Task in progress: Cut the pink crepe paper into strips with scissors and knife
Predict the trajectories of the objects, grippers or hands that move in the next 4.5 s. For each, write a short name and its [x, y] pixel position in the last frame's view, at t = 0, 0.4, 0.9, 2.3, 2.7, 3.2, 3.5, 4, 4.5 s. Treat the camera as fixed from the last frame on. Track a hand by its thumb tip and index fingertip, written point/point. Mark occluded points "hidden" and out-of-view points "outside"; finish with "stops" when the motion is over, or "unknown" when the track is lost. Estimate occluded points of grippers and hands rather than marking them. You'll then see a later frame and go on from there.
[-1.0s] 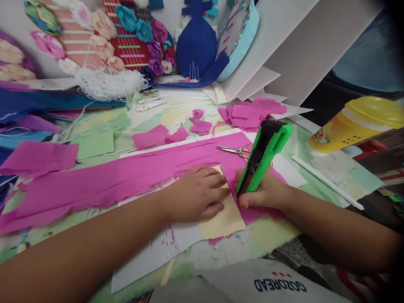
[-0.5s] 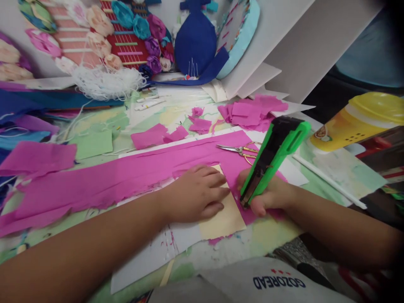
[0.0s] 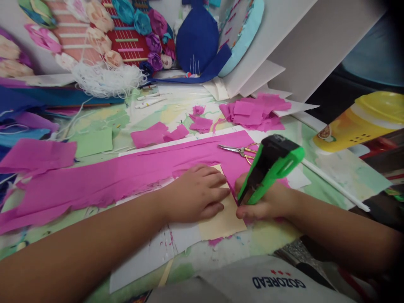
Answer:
green and black utility knife: [268, 169] [266, 163] [266, 148] [309, 189] [309, 194] [314, 198] outside [348, 192] [387, 185]
pale yellow card: [221, 210] [221, 210] [221, 210] [221, 210] [221, 210] [221, 210] [221, 210] [221, 210] [203, 213]
left hand: [225, 208]/[231, 195] [224, 207]/[232, 195] [223, 206]/[230, 195] [223, 237]/[239, 212] [223, 237]/[238, 209] [224, 238]/[237, 213] [224, 237]/[240, 209] [223, 238]/[240, 215] [224, 253]/[227, 229]
right hand: [236, 217]/[246, 205] [247, 213]/[249, 200] [242, 188]/[249, 191] [239, 201]/[253, 207] [241, 205]/[251, 210] [241, 213]/[252, 217] [316, 238]/[295, 230] [268, 191]/[263, 194] [284, 175]/[273, 174]

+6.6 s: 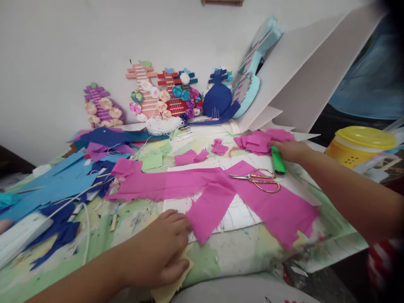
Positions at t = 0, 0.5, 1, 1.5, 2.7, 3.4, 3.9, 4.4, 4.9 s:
gold-handled scissors: [254, 178] [251, 178] [252, 179] [256, 172] [247, 179] [247, 182] [236, 181] [232, 181] [225, 178]
pale yellow card: [165, 261] [130, 231] stops
long pink crepe paper sheet: [186, 182] [186, 182] [186, 182] [176, 178] stops
short pink crepe paper strip: [208, 212] [208, 212] [216, 203] [223, 189] [218, 173] stops
left hand: [185, 260]/[182, 257] [184, 220]/[187, 210] [214, 226]/[211, 229] [216, 184]/[211, 191] [218, 161]/[217, 165] stops
right hand: [278, 149]/[271, 143] [256, 183]/[256, 183] [255, 183]/[262, 184] [257, 175]/[265, 178] [259, 185]/[261, 183] [257, 194]/[262, 189] [245, 191]/[248, 185] [245, 187]/[249, 184] [235, 188]/[242, 183]

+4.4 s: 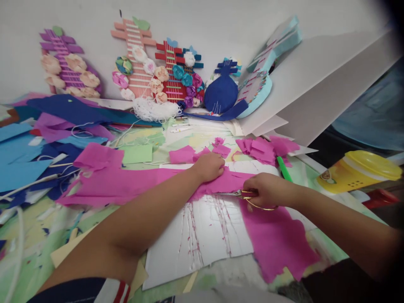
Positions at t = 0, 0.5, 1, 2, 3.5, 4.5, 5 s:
gold-handled scissors: [244, 194] [238, 191] [240, 193] [235, 189] [294, 161] [277, 159] [292, 193]
long pink crepe paper sheet: [172, 179] [169, 179] [169, 179] [170, 176] [174, 182] [187, 188] [208, 189]
short pink crepe paper strip: [223, 180] [223, 179] [224, 180] [224, 169] [248, 165] [261, 152] [264, 153]
left hand: [222, 168]/[219, 170] [222, 168]/[219, 170] [222, 166]/[220, 168] [226, 152]/[223, 158] [270, 154]/[260, 156] unknown
right hand: [253, 200]/[258, 198] [243, 202]/[251, 196] [244, 202]/[251, 198] [242, 193]/[246, 193] [287, 172]/[266, 167] [271, 160]/[283, 161] [287, 198]/[295, 199]

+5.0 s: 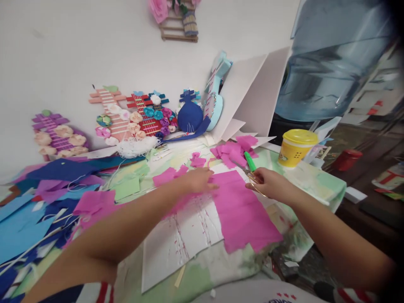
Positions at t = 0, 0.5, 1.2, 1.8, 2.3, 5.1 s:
green and black utility knife: [250, 162] [250, 162] [250, 162] [250, 162] [250, 162] [256, 152]
gold-handled scissors: [250, 178] [247, 180] [244, 182] [228, 183] [210, 178] [231, 183]
long pink crepe paper sheet: [189, 198] [181, 197] [177, 202] [182, 207] [173, 203] [175, 210]
left hand: [217, 186]/[212, 177] [208, 184]/[206, 177] [253, 264]/[241, 247] [267, 262]/[251, 242] [253, 263]/[244, 220] [223, 230]/[220, 213]
right hand: [246, 184]/[254, 182] [245, 188]/[254, 186] [247, 188]/[252, 188] [232, 189]/[236, 188] [215, 181]/[215, 177] [253, 148]/[250, 158]

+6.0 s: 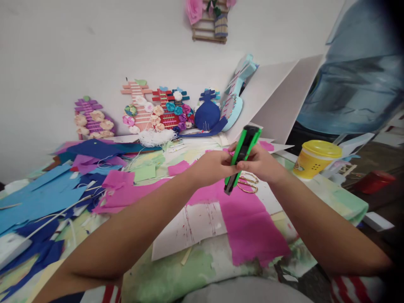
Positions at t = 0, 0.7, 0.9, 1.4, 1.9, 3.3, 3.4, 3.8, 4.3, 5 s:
green and black utility knife: [242, 157] [252, 167] [248, 172] [235, 175] [236, 172] [234, 181] [234, 181] [236, 182] [240, 180] [241, 177]
long pink crepe paper sheet: [196, 194] [196, 194] [196, 194] [188, 188] [184, 187] stops
left hand: [242, 168]/[236, 174] [238, 180]/[238, 172] [243, 211]/[234, 206] [241, 260]/[238, 232] [242, 257]/[234, 229] [237, 249]/[232, 216] [238, 248]/[232, 214] [239, 245]/[231, 217] stops
right hand: [235, 167]/[230, 154] [223, 187]/[222, 187] [226, 190]/[222, 188] [220, 188]/[217, 186] [218, 189]/[216, 188] [219, 194]/[217, 193] [219, 194]/[217, 194] [219, 195]/[216, 194] [221, 194]/[218, 192] [221, 192]/[220, 192]

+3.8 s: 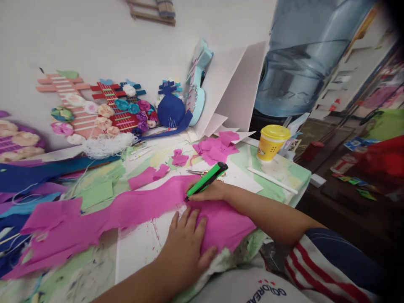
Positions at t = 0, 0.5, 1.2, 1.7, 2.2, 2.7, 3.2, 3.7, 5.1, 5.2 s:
green and black utility knife: [206, 180] [210, 177] [210, 173] [213, 175] [211, 178] [212, 173] [216, 173] stops
right hand: [190, 199]/[187, 198] [191, 198]/[190, 195] [192, 195]/[191, 194] [194, 195]/[193, 192] [195, 197]/[193, 194] [195, 195]/[195, 193] [197, 195]/[197, 192] [199, 196]/[199, 192] stops

